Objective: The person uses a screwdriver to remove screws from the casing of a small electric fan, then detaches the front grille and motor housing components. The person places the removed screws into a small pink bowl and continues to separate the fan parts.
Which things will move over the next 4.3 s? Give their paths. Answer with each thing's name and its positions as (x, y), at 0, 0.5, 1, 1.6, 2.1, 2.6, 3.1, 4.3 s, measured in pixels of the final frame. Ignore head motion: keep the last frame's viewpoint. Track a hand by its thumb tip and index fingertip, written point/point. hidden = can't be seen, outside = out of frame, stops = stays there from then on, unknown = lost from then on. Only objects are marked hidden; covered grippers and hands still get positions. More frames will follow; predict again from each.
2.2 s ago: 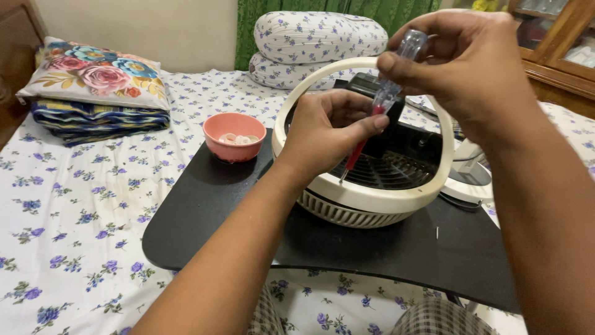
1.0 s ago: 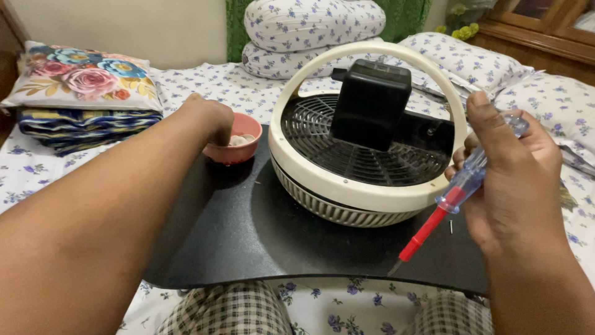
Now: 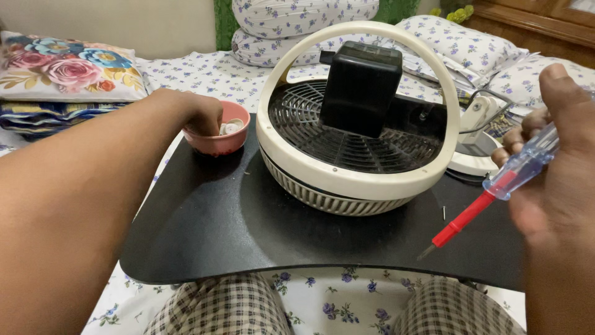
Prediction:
red screwdriver with clear handle: (499, 185) (492, 183) (437, 128) (518, 213) (492, 223) (471, 212) (482, 217) (485, 215)
small silver screw: hidden hidden (358, 99) (418, 152) (452, 182) (443, 170) (452, 177) (449, 174)
left hand: (201, 136)/(198, 125) (215, 82)/(208, 66) (351, 103)/(344, 100) (274, 63)/(239, 53) (292, 77)/(292, 89) (281, 80)/(279, 92) (277, 75)/(277, 88) (399, 199)/(377, 151)
right hand: (552, 80)/(544, 114) (485, 75)/(498, 94) (374, 110)/(376, 95) (454, 169)/(465, 181) (458, 163)/(450, 171) (448, 154)/(441, 156) (456, 161)/(454, 164) (449, 156)/(450, 147)

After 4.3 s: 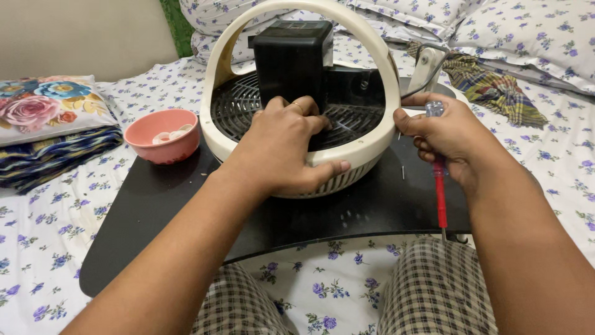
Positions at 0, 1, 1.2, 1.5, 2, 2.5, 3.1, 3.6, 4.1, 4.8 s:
red screwdriver with clear handle: (439, 167) (435, 163) (435, 162) (437, 156) (444, 145) (453, 130) (433, 150) (437, 147) (462, 152) (437, 146)
left hand: (343, 170)/(319, 127) (346, 176)/(318, 129) (348, 176)/(318, 132) (347, 173)/(319, 131) (352, 165)/(318, 104) (353, 163)/(315, 132) (353, 166)/(317, 128) (357, 160)/(317, 124) (304, 61)/(243, 33) (277, 60)/(287, 6)
right hand: (393, 116)/(397, 108) (388, 114)/(392, 104) (387, 115)/(392, 103) (388, 119)/(396, 89) (384, 122)/(388, 80) (394, 118)/(393, 57) (379, 109)/(387, 84) (371, 108)/(390, 83) (441, 87)/(429, 92) (393, 124)/(377, 111)

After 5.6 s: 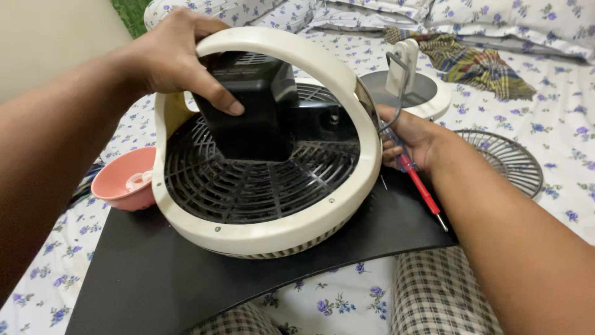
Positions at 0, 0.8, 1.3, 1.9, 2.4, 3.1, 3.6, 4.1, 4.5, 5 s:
red screwdriver with clear handle: (407, 165) (404, 176) (413, 173) (407, 173) (411, 173) (446, 133) (334, 164) (327, 179) (318, 180) (409, 176)
cream and black electric fan head: (268, 151) (262, 149) (261, 145) (273, 153) (272, 146) (266, 152) (266, 152) (266, 152) (266, 152) (288, 137)
small silver screw: hidden hidden hidden hidden hidden hidden hidden (249, 114) (289, 118) (329, 123)
left hand: (226, 108)/(236, 62) (212, 110)/(220, 64) (212, 105)/(213, 61) (207, 115)/(230, 67) (224, 107)/(232, 58) (235, 153)/(219, 132) (302, 133)/(287, 125) (245, 132)/(250, 131) (213, 150)/(212, 141) (156, 77)/(203, 91)
right hand: (362, 105)/(374, 130) (369, 131)/(377, 134) (379, 112)/(382, 125) (373, 105)/(383, 128) (382, 109)/(393, 129) (459, 69)/(458, 50) (327, 80)/(292, 56) (271, 93)/(257, 77) (217, 145)/(236, 138) (327, 112)/(337, 109)

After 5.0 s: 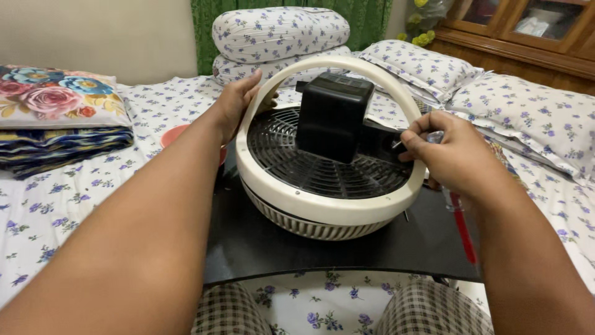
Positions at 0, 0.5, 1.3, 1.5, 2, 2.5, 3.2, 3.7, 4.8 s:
red screwdriver with clear handle: (455, 200) (452, 161) (386, 226) (383, 226) (386, 232) (358, 190) (369, 100) (339, 127) (324, 129)
small silver screw: (397, 144) (368, 162) (312, 197) (310, 199) (312, 202) (312, 204) stops
left hand: (260, 67)/(281, 91) (263, 108)/(253, 124) (278, 210)/(255, 129) stops
right hand: (404, 134)/(407, 136) (412, 113)/(411, 115) (312, 194)/(313, 180) (312, 193)/(310, 181) (311, 198)/(312, 190) (319, 218)/(320, 205) (401, 43)/(392, 37) (371, 70)/(365, 52) (332, 70)/(314, 57)

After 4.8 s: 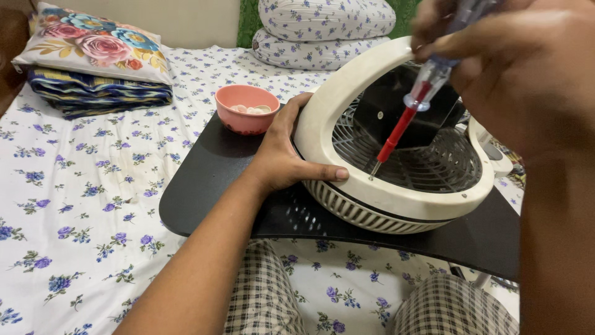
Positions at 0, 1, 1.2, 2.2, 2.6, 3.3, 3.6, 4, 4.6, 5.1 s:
red screwdriver with clear handle: (423, 91) (400, 89) (403, 91) (417, 90) (411, 93) (415, 94) (428, 104) (565, 207) (519, 199) (533, 179)
small silver screw: (371, 178) (372, 179) (369, 179) (381, 180) (377, 181) (384, 183) (384, 184) (488, 204) stops
left hand: (341, 179)/(318, 97) (396, 113)/(404, 97) (406, 118)/(406, 92) (407, 101)/(420, 92) (415, 111)/(404, 98) (415, 109)/(409, 100) (419, 106)/(433, 106) (345, 102)/(330, 88) (407, 132)/(364, 115) (318, 86)/(288, 112)
right hand: (452, 29)/(435, 13) (431, 15)/outside (414, 44)/outside (461, 2)/outside (430, 23)/outside (420, 36)/outside (456, 40)/(455, 2) (525, 123)/(536, 148) (476, 150)/(474, 153) (487, 179)/(505, 187)

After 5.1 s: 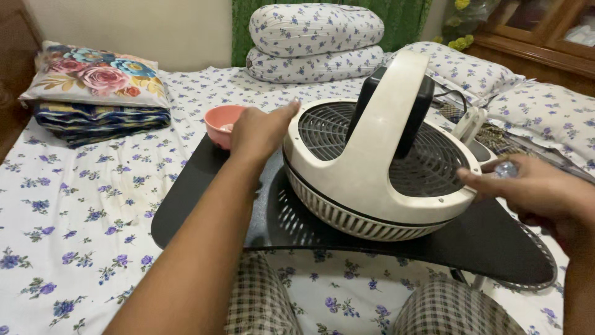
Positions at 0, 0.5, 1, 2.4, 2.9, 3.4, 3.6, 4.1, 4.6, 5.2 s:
red screwdriver with clear handle: (509, 174) (518, 204) (507, 186) (505, 94) (485, 91) (492, 128) (496, 130) (496, 131) (389, 81) (361, 138)
cream and black electric fan head: (381, 154) (377, 161) (384, 152) (403, 140) (394, 143) stops
small pink bowl: (229, 127) (229, 127) (229, 127) (229, 127) (229, 127) (229, 127) (239, 127) (239, 126) (238, 116) (266, 120)
left hand: (296, 102)/(273, 128) (314, 161)/(277, 175) (347, 177)/(315, 189) (345, 181)/(329, 133) (228, 135)/(224, 121) (231, 141)/(223, 134) (232, 137)/(222, 126) (230, 137)/(224, 125) (209, 117)/(204, 119) (239, 128)/(236, 130)
right hand: (466, 177)/(486, 184) (458, 179)/(468, 168) (462, 153)/(456, 143) (472, 109)/(480, 103) (436, 102)/(454, 84) (434, 111)/(446, 94) (434, 110)/(447, 94) (434, 113)/(450, 94) (360, 104)/(364, 89) (301, 141)/(302, 145)

